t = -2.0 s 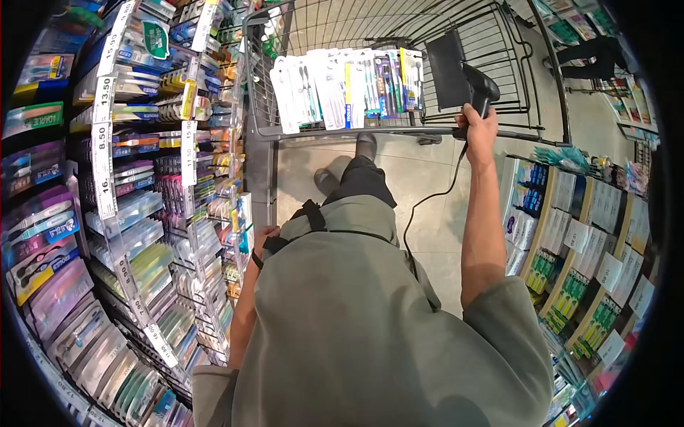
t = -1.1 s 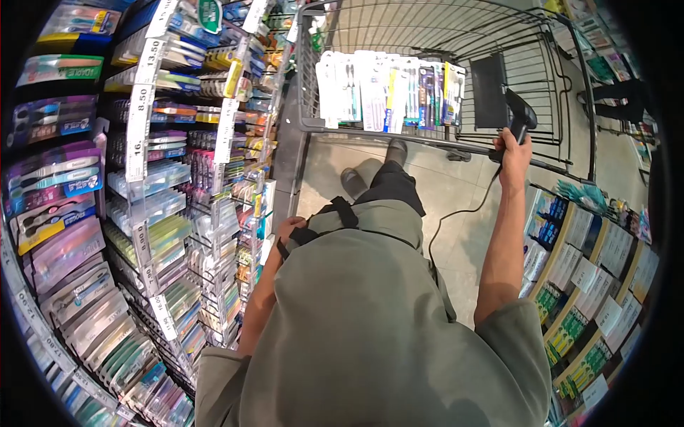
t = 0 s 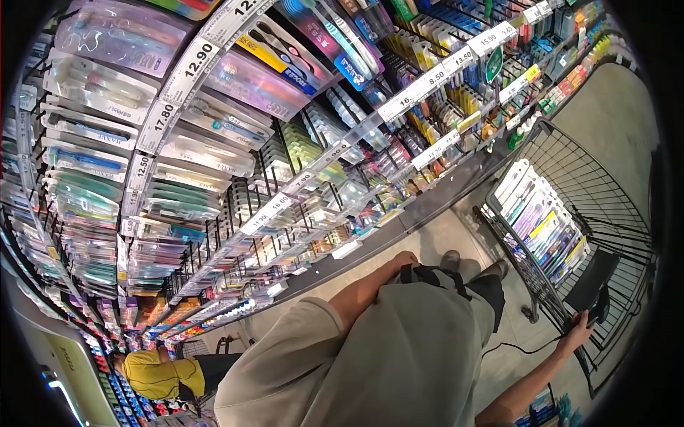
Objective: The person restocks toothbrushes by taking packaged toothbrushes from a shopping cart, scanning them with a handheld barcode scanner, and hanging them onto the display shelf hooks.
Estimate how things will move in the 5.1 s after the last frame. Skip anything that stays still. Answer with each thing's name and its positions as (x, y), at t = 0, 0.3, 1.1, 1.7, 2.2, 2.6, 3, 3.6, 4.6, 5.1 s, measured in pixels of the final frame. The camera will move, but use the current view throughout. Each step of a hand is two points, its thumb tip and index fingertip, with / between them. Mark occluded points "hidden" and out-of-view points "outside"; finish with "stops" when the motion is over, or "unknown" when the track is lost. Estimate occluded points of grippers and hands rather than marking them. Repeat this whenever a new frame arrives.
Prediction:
black handheld barcode scanner: (600, 305) (597, 303) (588, 302) (578, 311) (556, 334) (542, 367) (534, 377) (518, 383) stops
wire shopping cart: (574, 237) (568, 233) (578, 256) (572, 266) (559, 286) (542, 304) (533, 314) (521, 310) stops
white toothbrush pack with yellow and blue stripe: (544, 224) (544, 224) (544, 224) (544, 224) (544, 224) (544, 224) (544, 224) (481, 286) (483, 284) (488, 276)
left hand: (419, 266)/(415, 264) (420, 266)/(414, 267) (419, 276)/(418, 273) (419, 298)/(418, 296) (420, 307)/(420, 303) (409, 307)/(411, 302) (431, 271)/(431, 264) (485, 279)/(488, 267) (492, 282)/(500, 262) (504, 277)/(513, 253)
right hand: (586, 310)/(585, 312) (580, 306)/(582, 309) (574, 309)/(579, 309) (561, 322)/(568, 320) (539, 344)/(545, 341) (524, 377)/(533, 373) (514, 385)/(520, 384) (499, 389)/(504, 390) (501, 387)/(508, 388) (500, 389)/(511, 386)

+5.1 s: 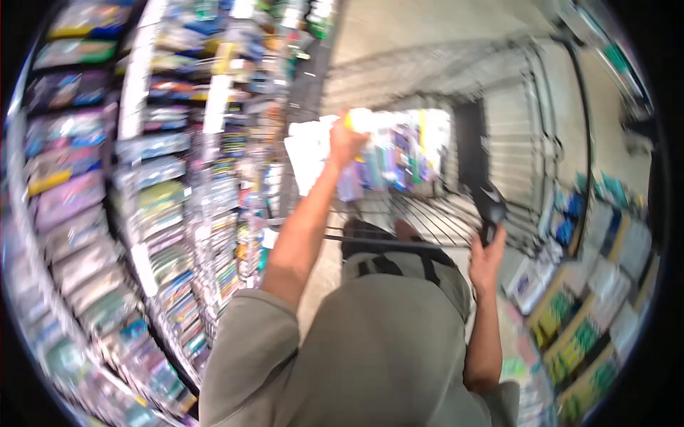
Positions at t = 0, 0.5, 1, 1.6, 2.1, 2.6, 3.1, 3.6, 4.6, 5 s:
white toothbrush pack with yellow and blue stripe: (360, 152) (271, 223) (233, 271) (226, 260) (199, 255) (111, 245) (74, 230) (68, 218) (63, 187) (67, 184)
left hand: (370, 138)/(357, 112) (280, 170)/(257, 132) (225, 209)/(213, 186) (205, 205)/(200, 185) (174, 208)/(167, 189) (94, 225)/(84, 228) (57, 218)/(51, 223) (51, 210)/(42, 213) (39, 182)/(33, 186) (33, 179)/(30, 184)

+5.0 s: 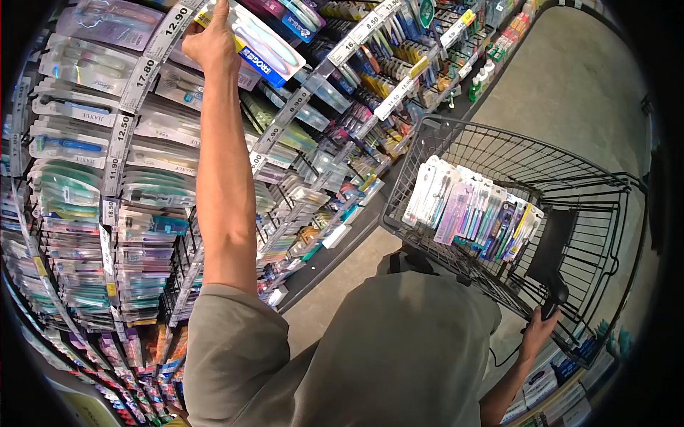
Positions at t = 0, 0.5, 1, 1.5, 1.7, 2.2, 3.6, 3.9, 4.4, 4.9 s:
black handheld barcode scanner: (556, 292) (556, 293) (559, 291) (576, 266) (579, 254) (587, 228) (605, 184) (616, 186) (612, 192) (609, 195)
wire shopping cart: (515, 220) (515, 220) (515, 220) (533, 215) (535, 209) (543, 187) (561, 146) (572, 135) stops
white toothbrush pack with yellow and blue stripe: (254, 41) (244, 35) (245, 29) stops
purple toothbrush pack: (499, 228) (499, 228) (499, 228) (499, 228) (499, 228) (499, 228) (499, 228) (499, 228) (523, 169) (516, 172)
left hand: (222, 3)/(209, 5) (232, 8)/(219, 12) (388, 160)/(384, 154) (440, 211)/(433, 211) (443, 204)/(436, 203) (450, 179)/(442, 182) (503, 126)/(498, 127) (540, 133)/(537, 132) (547, 138)/(546, 135) (541, 142)/(540, 133)
right hand: (541, 306)/(552, 300) (541, 307)/(550, 302) (541, 305)/(556, 299) (560, 283)/(568, 283) (564, 271)/(572, 272) (574, 244)/(581, 245) (597, 197)/(603, 200) (612, 199)/(617, 199) (611, 201)/(616, 201) (609, 202)/(612, 205)

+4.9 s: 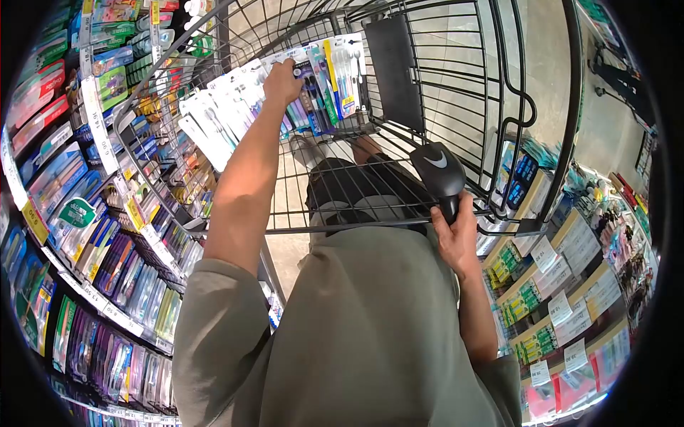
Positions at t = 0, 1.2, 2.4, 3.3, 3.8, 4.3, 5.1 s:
black handheld barcode scanner: (441, 175) (440, 173) (451, 181) (464, 173) (466, 151) (465, 157) (465, 160)
purple toothbrush pack: (308, 100) (307, 105) (229, 269) (147, 286) (99, 324) (98, 357) (91, 349)
left hand: (301, 81)/(292, 65) (310, 103)/(297, 84) (169, 264)/(178, 256) (150, 306)/(130, 292) (103, 347)/(100, 349) (102, 380)/(101, 383) (92, 369)/(91, 372)
right hand: (436, 209)/(451, 190) (435, 207)/(450, 189) (436, 213)/(450, 195) (450, 202)/(468, 178) (454, 183)/(467, 161) (451, 187)/(467, 163) (449, 190)/(469, 163)

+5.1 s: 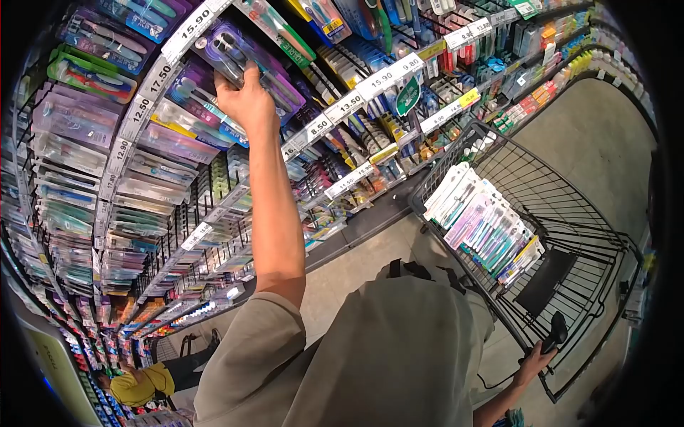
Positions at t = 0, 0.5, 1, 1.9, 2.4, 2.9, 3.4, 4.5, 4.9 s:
purple toothbrush pack: (250, 73) (245, 63) (233, 61) stops
green and white toothbrush pack: (510, 258) (510, 258) (510, 258) (510, 258) (510, 254) (513, 243) (514, 182) (293, 40) (293, 44)
left hand: (252, 62)/(237, 57) (258, 70)/(238, 69) (376, 111)/(361, 99) (504, 255)/(501, 248) (511, 254)/(507, 251) (512, 242)/(509, 240) (507, 182)/(504, 184) (278, 41)/(263, 41) (268, 38)/(256, 41)

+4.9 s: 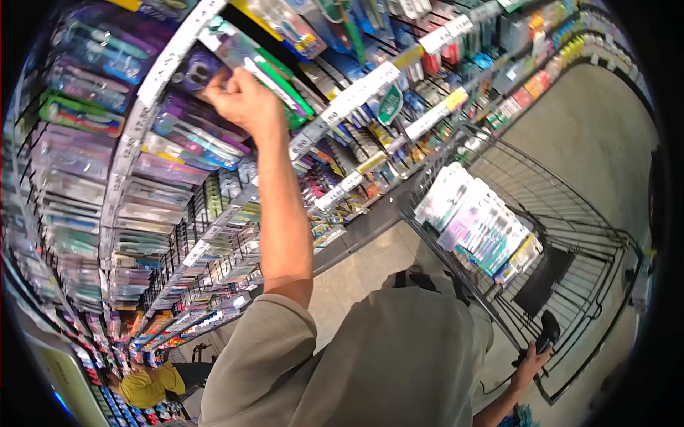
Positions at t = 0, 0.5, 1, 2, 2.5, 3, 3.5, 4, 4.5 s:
green and white toothbrush pack: (260, 73) (248, 63) (240, 52) stops
wide yellow and white toothbrush multipack: (518, 259) (518, 259) (518, 259) (517, 258) (512, 259) (512, 224) (399, 114) (293, 47) (293, 41)
left hand: (235, 70)/(225, 73) (239, 64)/(231, 60) (264, 91)/(255, 92) (517, 258)/(514, 250) (513, 256)/(511, 252) (511, 211)/(515, 210) (382, 114)/(390, 120) (269, 39)/(281, 45) (261, 26)/(272, 29)

